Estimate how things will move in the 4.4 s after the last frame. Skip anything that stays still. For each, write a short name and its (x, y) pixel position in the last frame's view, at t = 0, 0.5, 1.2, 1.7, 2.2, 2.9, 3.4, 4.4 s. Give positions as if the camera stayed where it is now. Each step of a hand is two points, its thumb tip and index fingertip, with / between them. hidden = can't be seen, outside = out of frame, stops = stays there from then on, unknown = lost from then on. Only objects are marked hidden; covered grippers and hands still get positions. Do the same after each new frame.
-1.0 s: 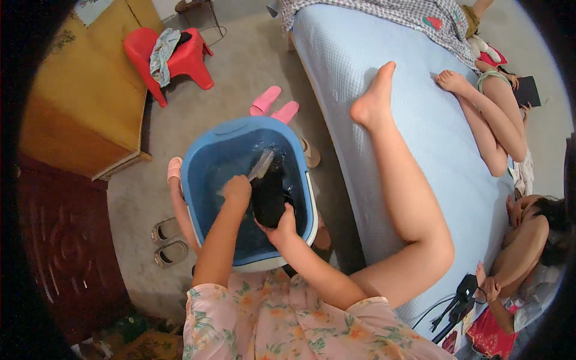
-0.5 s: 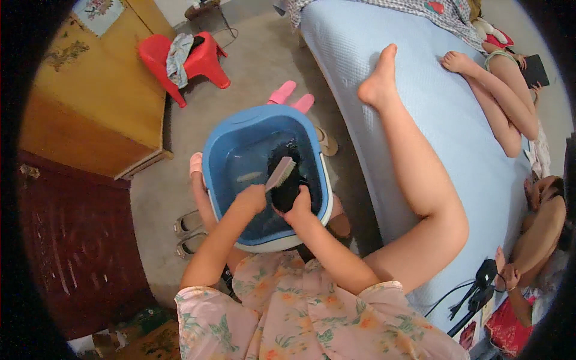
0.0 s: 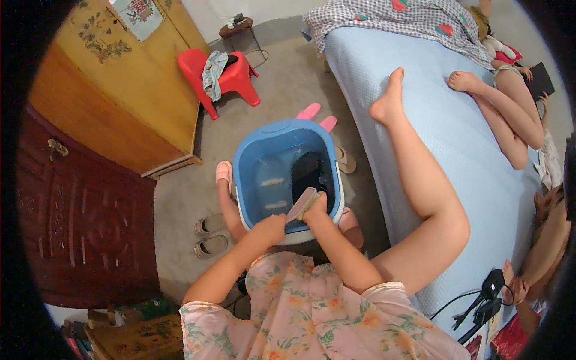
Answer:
black shoe: (311, 177) (304, 181) (304, 186) (306, 175) (304, 177) (301, 185) (304, 177) (304, 181)
scrub brush with handle: (301, 206) (299, 177) (304, 168) (305, 200) (301, 180) (298, 164) (309, 192) (295, 162)
left hand: (280, 228)/(282, 223) (282, 191)/(280, 189) (287, 183)/(287, 178) (290, 221)/(284, 217) (283, 200)/(282, 196) (278, 179)/(281, 173) (288, 209)/(288, 204) (279, 177)/(280, 172)

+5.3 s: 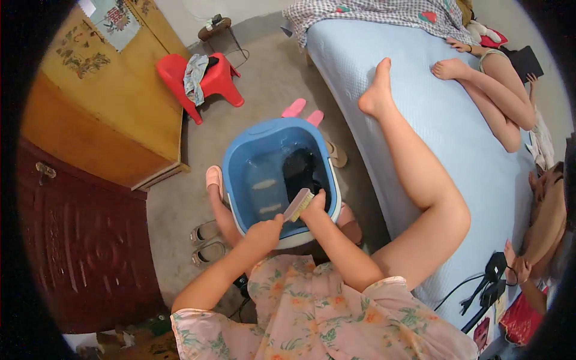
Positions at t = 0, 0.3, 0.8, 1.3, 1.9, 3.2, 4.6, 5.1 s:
black shoe: (301, 175) (299, 177) (299, 183) (296, 196) (300, 185) (288, 185) (287, 184) (293, 187)
scrub brush with handle: (297, 206) (297, 190) (290, 162) (288, 176) (302, 193) (294, 182) (278, 181) (287, 192)
left hand: (276, 230)/(275, 224) (277, 209)/(277, 206) (278, 178)/(277, 175) (281, 198)/(279, 194) (286, 218)/(286, 213) (284, 204)/(280, 202) (267, 201)/(266, 197) (276, 214)/(273, 211)
right hand: (321, 189)/(304, 189) (320, 189)/(304, 185) (309, 190)/(317, 190) (302, 176)/(297, 178) (321, 175)/(308, 178) (316, 166)/(293, 172) (306, 165)/(293, 178) (320, 175)/(299, 178)

